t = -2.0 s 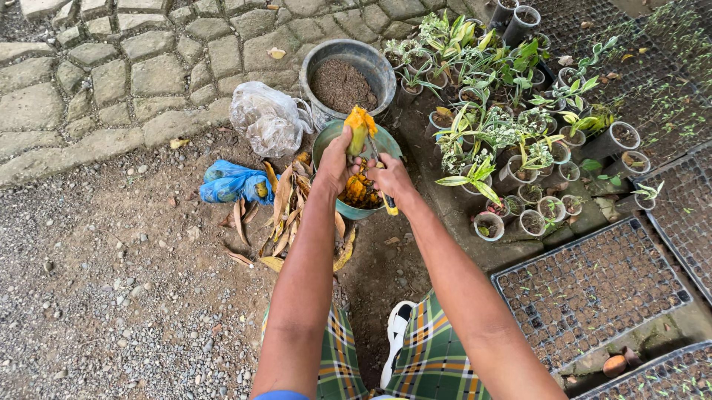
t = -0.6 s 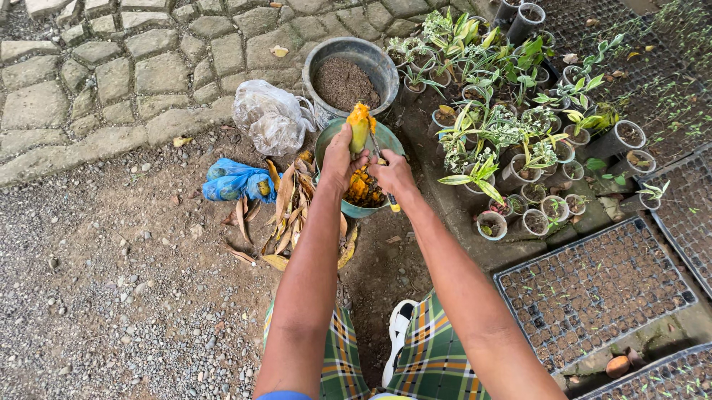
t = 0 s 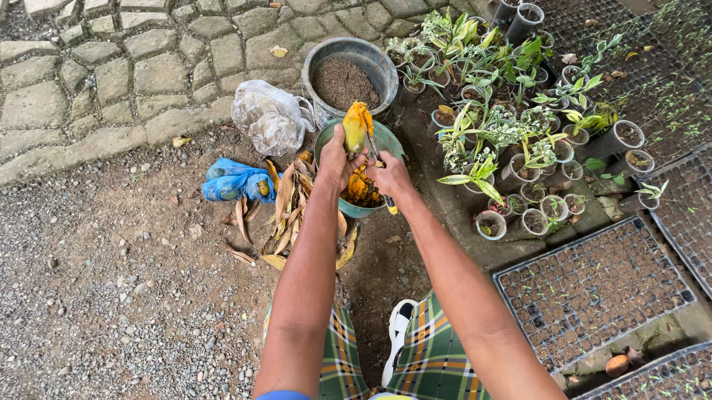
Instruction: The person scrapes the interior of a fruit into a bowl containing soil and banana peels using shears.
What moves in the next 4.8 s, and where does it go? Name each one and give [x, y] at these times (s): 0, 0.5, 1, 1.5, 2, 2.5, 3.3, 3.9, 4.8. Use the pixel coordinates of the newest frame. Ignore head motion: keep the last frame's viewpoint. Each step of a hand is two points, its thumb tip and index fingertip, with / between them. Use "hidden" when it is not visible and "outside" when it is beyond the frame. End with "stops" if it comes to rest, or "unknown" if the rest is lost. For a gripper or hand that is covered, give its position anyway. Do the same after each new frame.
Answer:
left hand: [338, 126]/[358, 132] [337, 126]/[360, 134] [349, 127]/[355, 132] [354, 128]/[365, 137] [358, 131]/[365, 138] [365, 141]/[358, 129] [365, 157]/[356, 128] [354, 152]/[348, 125] [352, 149]/[348, 125]

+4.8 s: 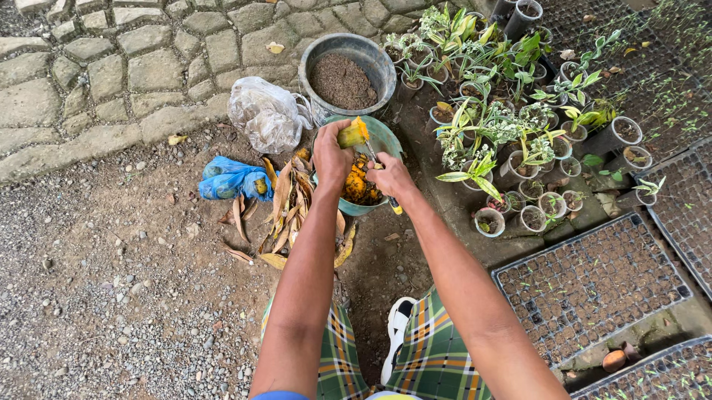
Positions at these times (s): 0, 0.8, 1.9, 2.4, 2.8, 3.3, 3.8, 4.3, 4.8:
left hand: [351, 148]/[348, 124] [362, 139]/[353, 124] [359, 132]/[348, 124] [352, 129]/[358, 128] [342, 126]/[354, 130] [352, 127]/[357, 126] [344, 126]/[356, 130] [341, 125]/[354, 128] [349, 130]/[345, 122]

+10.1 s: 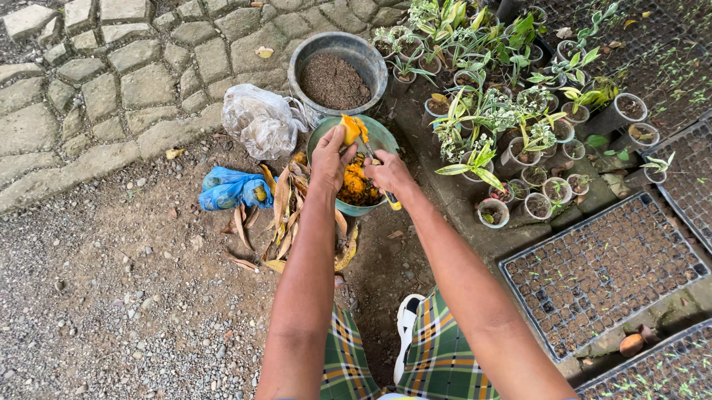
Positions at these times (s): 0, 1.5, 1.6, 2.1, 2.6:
left hand: [335, 129]/[341, 129] [338, 129]/[345, 130] [337, 129]/[341, 127] [349, 141]/[336, 126] [355, 144]/[344, 123]

